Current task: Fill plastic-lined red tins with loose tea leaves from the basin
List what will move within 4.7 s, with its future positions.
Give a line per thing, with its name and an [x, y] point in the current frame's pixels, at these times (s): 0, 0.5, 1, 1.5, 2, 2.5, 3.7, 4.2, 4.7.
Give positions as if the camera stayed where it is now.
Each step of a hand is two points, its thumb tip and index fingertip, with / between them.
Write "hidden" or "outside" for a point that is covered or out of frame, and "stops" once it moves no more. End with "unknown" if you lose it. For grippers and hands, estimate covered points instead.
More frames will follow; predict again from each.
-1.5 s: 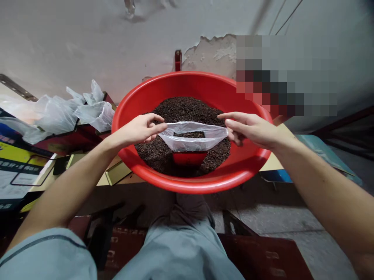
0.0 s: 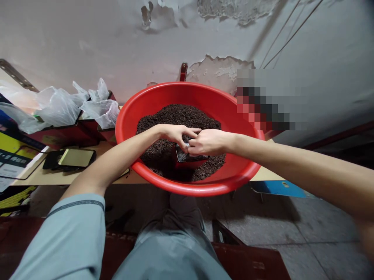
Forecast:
clear plastic liner bag: [187, 150] [194, 153] [187, 151] [195, 151] [188, 153] [189, 152] [191, 149] stops
black tin lid: hidden hidden hidden hidden hidden hidden hidden [116, 173] [72, 150]
left hand: [186, 153]/[198, 147] [193, 150]/[198, 153] [188, 151]/[200, 148] [196, 149]/[195, 149] [196, 144]/[200, 145] [190, 142]/[198, 136] [181, 161]/[191, 145] [115, 191]/[113, 184] [66, 154]/[50, 150]
right hand: [193, 149]/[194, 152] [194, 147]/[196, 141] [197, 155]/[201, 157] [203, 134]/[203, 136] [186, 149]/[194, 146] [194, 144]/[198, 147] [201, 154]/[200, 152] unknown

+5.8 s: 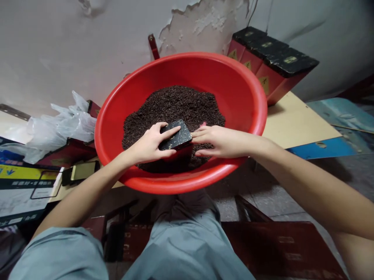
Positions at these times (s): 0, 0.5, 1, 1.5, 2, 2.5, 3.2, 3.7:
red tea tin: [175, 149] [179, 150] [177, 154] [176, 154] [173, 155] [169, 154] [164, 129] [241, 79]
black tin lid: [175, 135] [179, 137] [176, 144] [175, 138] [172, 143] [172, 143] [165, 98] outside
left hand: [172, 152]/[178, 128] [176, 156]/[177, 128] [173, 155]/[171, 128] [172, 153]/[164, 131] [166, 129]/[165, 133] [167, 131]/[165, 136] [156, 111]/[140, 84] [235, 71]/outside
right hand: [194, 155]/[189, 153] [183, 155]/[169, 111] [172, 157]/[160, 122] [174, 137]/[171, 126] [166, 146]/[164, 128] [172, 161]/[159, 130] [168, 117]/[174, 85] [239, 93]/outside

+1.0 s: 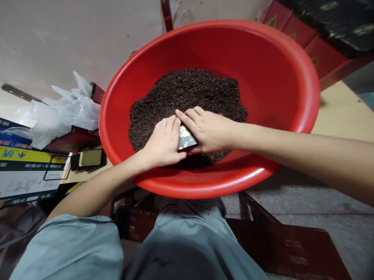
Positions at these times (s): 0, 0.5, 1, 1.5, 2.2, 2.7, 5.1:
red tea tin: [187, 149] [186, 149] [183, 150] [179, 150] [177, 120] [333, 45] hidden
black tin lid: [186, 138] [186, 130] [182, 136] [183, 137] [178, 81] hidden hidden
left hand: [183, 150]/[183, 119] [183, 149]/[174, 122] [177, 120]/[175, 125] [178, 123]/[175, 128] [168, 99]/[147, 61] unknown
right hand: [182, 152]/[170, 112] [186, 131]/[182, 116] [176, 141]/[174, 118] [182, 157]/[169, 121] [183, 107]/[192, 63] unknown

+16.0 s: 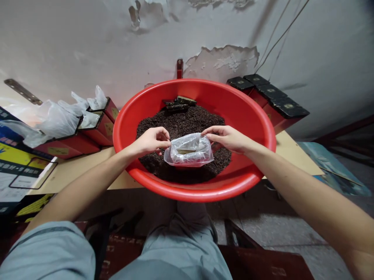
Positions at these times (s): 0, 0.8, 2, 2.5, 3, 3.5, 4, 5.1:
red tea tin: [189, 159] [189, 159] [190, 162] [186, 158] [182, 154] [190, 157] [184, 156] [175, 157]
clear plastic liner bag: [189, 149] [190, 150] [191, 152] [183, 149] [180, 148] [194, 149] [188, 147] [181, 146]
left hand: [171, 144]/[168, 140] [171, 157]/[174, 150] unknown
right hand: [203, 138]/[201, 137] [205, 148]/[201, 141] [201, 170]/[206, 166] [193, 163]/[180, 134] [188, 162]/[184, 132] [197, 174]/[194, 164] unknown

